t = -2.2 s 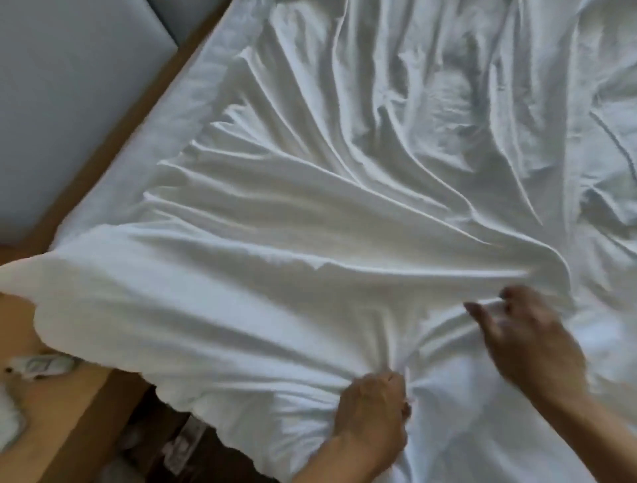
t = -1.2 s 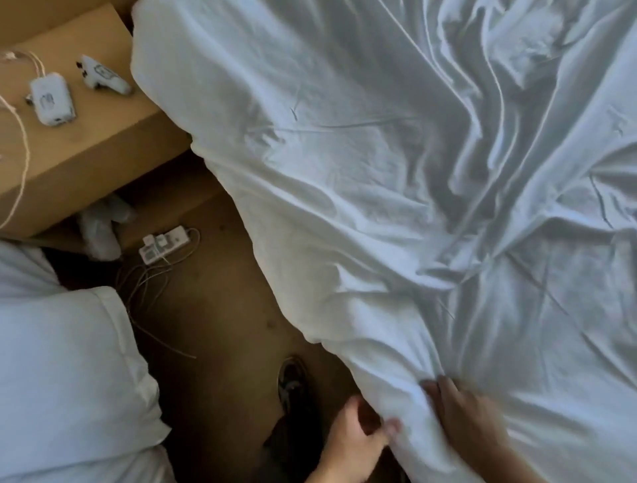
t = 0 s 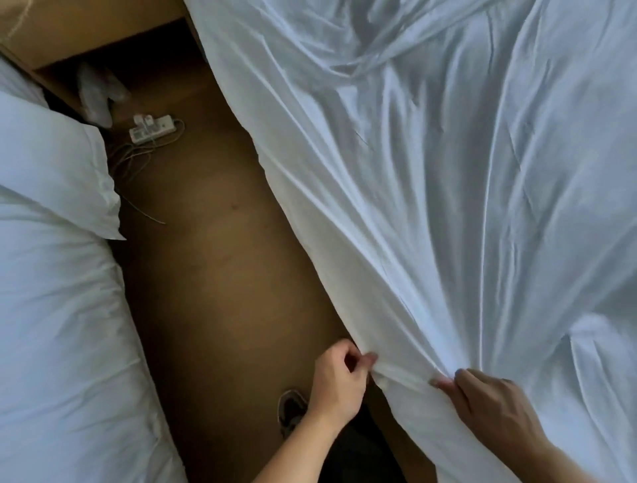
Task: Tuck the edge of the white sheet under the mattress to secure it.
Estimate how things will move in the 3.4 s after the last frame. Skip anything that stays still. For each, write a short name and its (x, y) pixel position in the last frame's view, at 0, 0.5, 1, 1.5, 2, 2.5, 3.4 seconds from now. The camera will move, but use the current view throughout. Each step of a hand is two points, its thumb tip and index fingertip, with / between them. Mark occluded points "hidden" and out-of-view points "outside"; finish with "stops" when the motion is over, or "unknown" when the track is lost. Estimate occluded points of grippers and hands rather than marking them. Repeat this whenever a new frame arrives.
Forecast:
white bed sheet: (448, 199) (520, 281) (595, 366) outside outside outside outside
left hand: (374, 351)/(364, 367) (462, 466)/(465, 470) outside outside outside outside outside
right hand: (442, 371)/(474, 401) (496, 459)/(539, 482) outside outside outside outside outside

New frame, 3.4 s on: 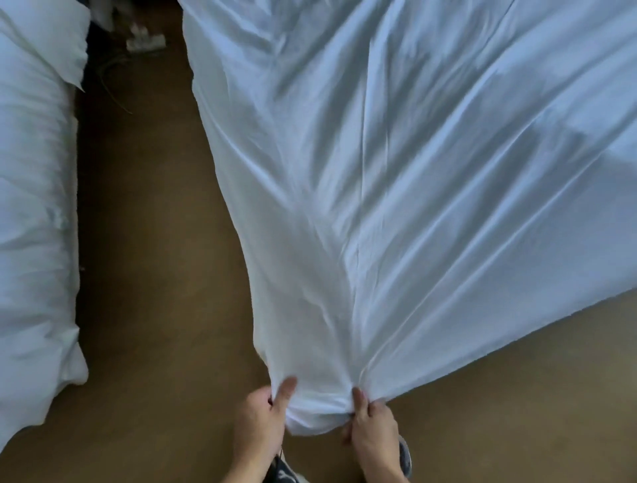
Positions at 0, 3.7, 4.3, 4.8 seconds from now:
white bed sheet: (398, 169) outside outside outside
left hand: (296, 376)/(278, 414) outside outside outside
right hand: (357, 384)/(352, 418) outside outside outside

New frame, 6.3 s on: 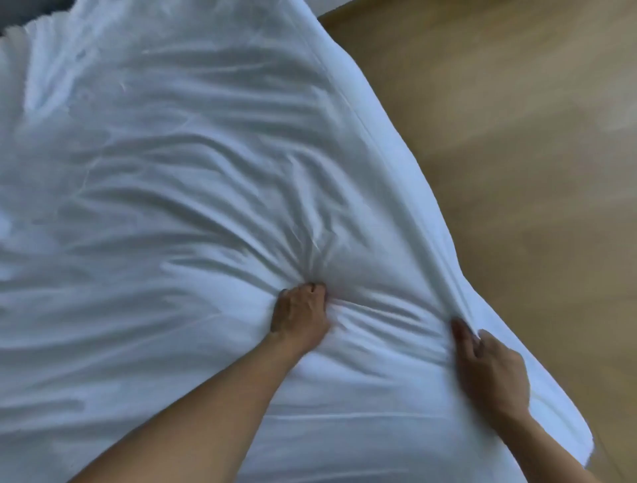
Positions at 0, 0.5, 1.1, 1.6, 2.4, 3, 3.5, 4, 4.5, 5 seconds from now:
white bed sheet: (239, 249) (159, 259) (102, 331) (61, 367) (69, 417) (88, 429) (107, 418) (97, 445) (87, 451) (80, 424)
left hand: (322, 301)/(320, 299) (233, 361)/(208, 312) (109, 441)/(100, 447) outside outside outside outside outside outside outside
right hand: (463, 319)/(477, 365) (234, 364)/(251, 316) (236, 438)/(259, 416) (107, 473)/outside outside (225, 477)/(245, 453) (239, 476)/(239, 467) outside/(217, 473) outside/(215, 469) outside

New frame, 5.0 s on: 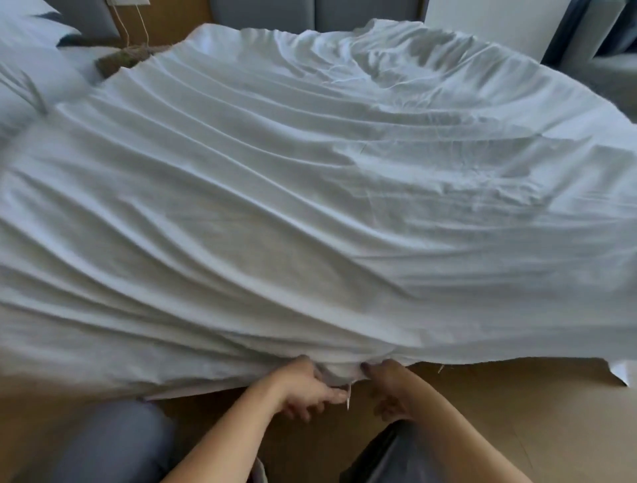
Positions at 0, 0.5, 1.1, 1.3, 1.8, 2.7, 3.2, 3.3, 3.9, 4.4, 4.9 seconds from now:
white bed sheet: (328, 189) (341, 147) (280, 75) (216, 96) (130, 123) (154, 143) (169, 96) (176, 103) (179, 77) (204, 65) (217, 57)
left hand: (348, 387)/(331, 383) (285, 208)/(260, 176) (59, 168)/(41, 148) outside outside outside (59, 116)/(81, 154) (77, 127)/(92, 160) (137, 83)/(149, 104) (151, 82)/(157, 98) (172, 69)/(177, 77)
right hand: (363, 363)/(368, 379) (377, 188)/(411, 167) (283, 189)/(348, 195) (84, 201)/(159, 190) outside outside (24, 166)/(74, 205) (52, 143)/(105, 164) (118, 100)/(149, 100) (149, 80)/(171, 80) (165, 70)/(183, 70)

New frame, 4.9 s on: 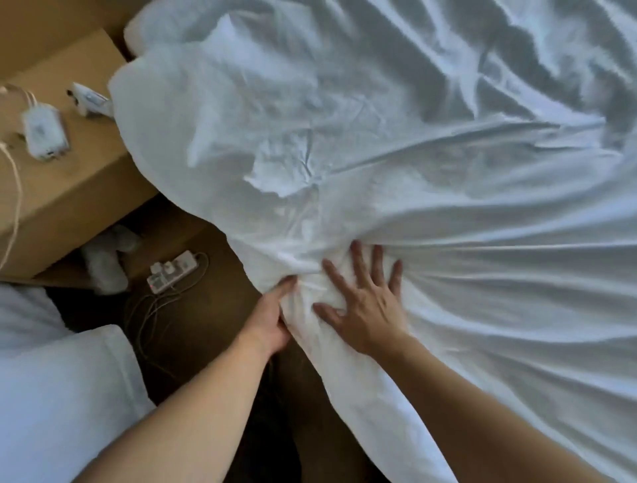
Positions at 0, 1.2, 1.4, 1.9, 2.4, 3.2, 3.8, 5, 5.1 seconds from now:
white bed sheet: (418, 199) (358, 18) (370, 13) (362, 46) (367, 114) (427, 209) outside outside outside
left hand: (298, 273)/(310, 274) (218, 75)/(201, 75) (233, 55)/(229, 74) (184, 79)/(180, 82) (190, 80)/(181, 58) (291, 270)/(352, 247) outside outside outside
right hand: (319, 304)/(329, 260) outside/(305, 20) (282, 27)/(296, 43) (237, 17)/(277, 33) (238, 139)/(290, 129) (308, 307)/(374, 267) outside outside outside

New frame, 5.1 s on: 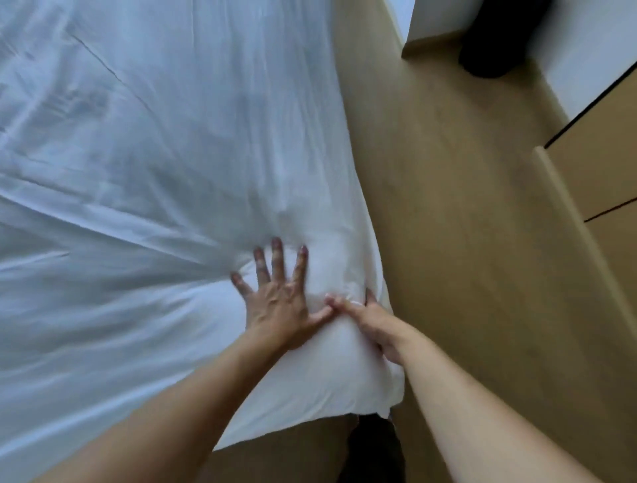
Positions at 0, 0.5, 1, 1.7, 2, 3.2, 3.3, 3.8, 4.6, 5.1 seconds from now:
white bed sheet: (179, 209) (170, 88) (190, 5) outside outside outside outside outside outside outside
left hand: (339, 303)/(300, 246) (306, 144)/(246, 124) (308, 72)/(245, 67) outside outside outside outside outside outside outside
right hand: (325, 297)/(353, 289) (287, 134)/(295, 148) (270, 41)/(288, 55) outside outside outside outside outside outside outside

